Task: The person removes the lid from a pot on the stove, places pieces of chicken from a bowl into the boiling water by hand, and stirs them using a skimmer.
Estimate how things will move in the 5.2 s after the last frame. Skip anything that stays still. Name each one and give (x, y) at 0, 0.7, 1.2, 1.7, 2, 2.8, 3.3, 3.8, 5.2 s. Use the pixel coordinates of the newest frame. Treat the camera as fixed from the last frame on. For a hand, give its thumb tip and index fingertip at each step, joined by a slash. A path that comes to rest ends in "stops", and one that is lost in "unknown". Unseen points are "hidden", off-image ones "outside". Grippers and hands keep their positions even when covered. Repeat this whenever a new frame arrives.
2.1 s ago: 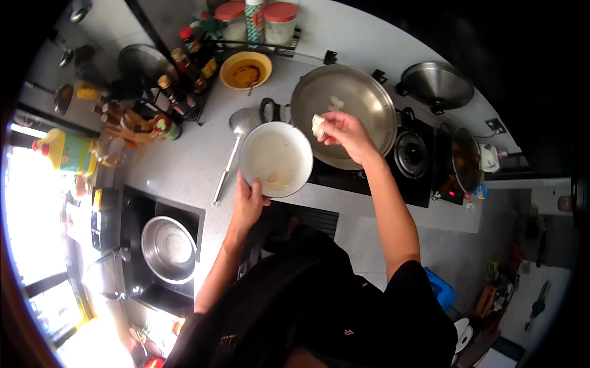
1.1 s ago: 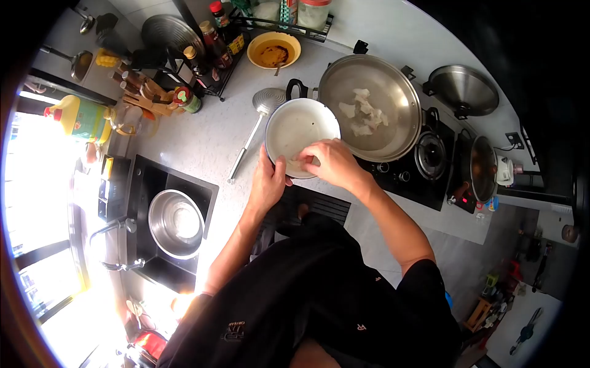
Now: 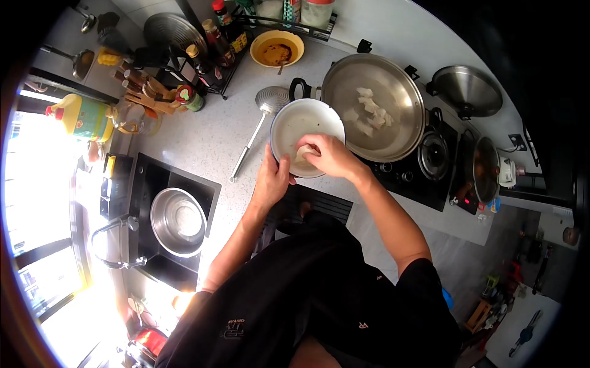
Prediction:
white bowl: (307, 137) (307, 137) (305, 137) (308, 141) (310, 141) (302, 136) (303, 139) (286, 147) (201, 145)
metal skimmer: (260, 123) (260, 123) (260, 123) (260, 123) (260, 123) (260, 123) (260, 123) (260, 123) (253, 137)
pale chicken piece: (303, 153) (311, 148) (304, 149) (313, 148) (313, 151) (365, 96) hidden hidden hidden
pale chicken piece: hidden hidden (301, 159) (301, 159) (301, 159) (301, 159) (299, 157) (361, 107) hidden
left hand: (286, 155)/(279, 140) (288, 153)/(285, 144) (285, 154)/(280, 141) (287, 158)/(284, 150) (290, 158)/(282, 145) (282, 153)/(278, 142) (283, 155)/(279, 145) (266, 164)/(267, 155) (195, 176)/(195, 171)
right hand: (307, 157)/(301, 146) (308, 142)/(305, 140) (306, 146)/(306, 142) (311, 148)/(312, 142) (313, 153)/(315, 149) (366, 93)/(366, 90) (306, 160)/(297, 153) (366, 105)/(362, 102) (252, 162)/(252, 165)

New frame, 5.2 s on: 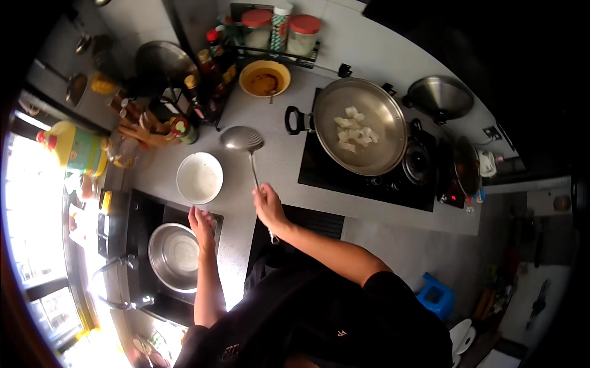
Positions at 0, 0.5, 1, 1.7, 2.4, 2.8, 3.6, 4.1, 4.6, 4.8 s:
metal skimmer: (253, 166) (402, 138) (396, 147) (396, 136) (375, 146) (383, 140) (373, 153) (395, 156) (396, 153) (399, 136)
left hand: (197, 208)/(194, 204) (267, 205)/(270, 195) (294, 183)/(302, 174) (280, 186)/(290, 173) (282, 187)/(292, 174) (277, 188)/(287, 175) (275, 189)/(286, 176) (281, 185)/(292, 172) (277, 189)/(288, 176) (266, 196)/(274, 182)
right hand: (255, 190)/(256, 193) (398, 167)/(400, 158) (386, 174)/(388, 162) (386, 166)/(389, 152) (374, 169)/(373, 158) (380, 174)/(380, 157) (375, 179)/(374, 165) (405, 188)/(399, 173) (403, 186)/(402, 169) (402, 176)/(404, 157)

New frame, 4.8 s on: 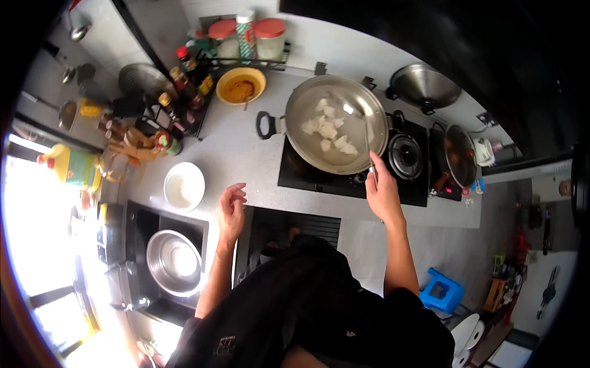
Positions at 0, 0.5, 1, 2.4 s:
white bowl: (184, 186) (184, 186) (183, 187) (202, 135)
metal skimmer: (365, 131) (234, 163) (244, 165) (221, 156)
small metal spoon: (246, 103) (246, 103) (246, 103) (242, 79)
left hand: (238, 201)/(245, 188) (185, 226)/(187, 224) (183, 203)/(184, 204) (199, 153)/(198, 153)
right hand: (373, 173)/(374, 152) (251, 200)/(245, 183) (232, 200)/(232, 186) (251, 70)/(250, 71)

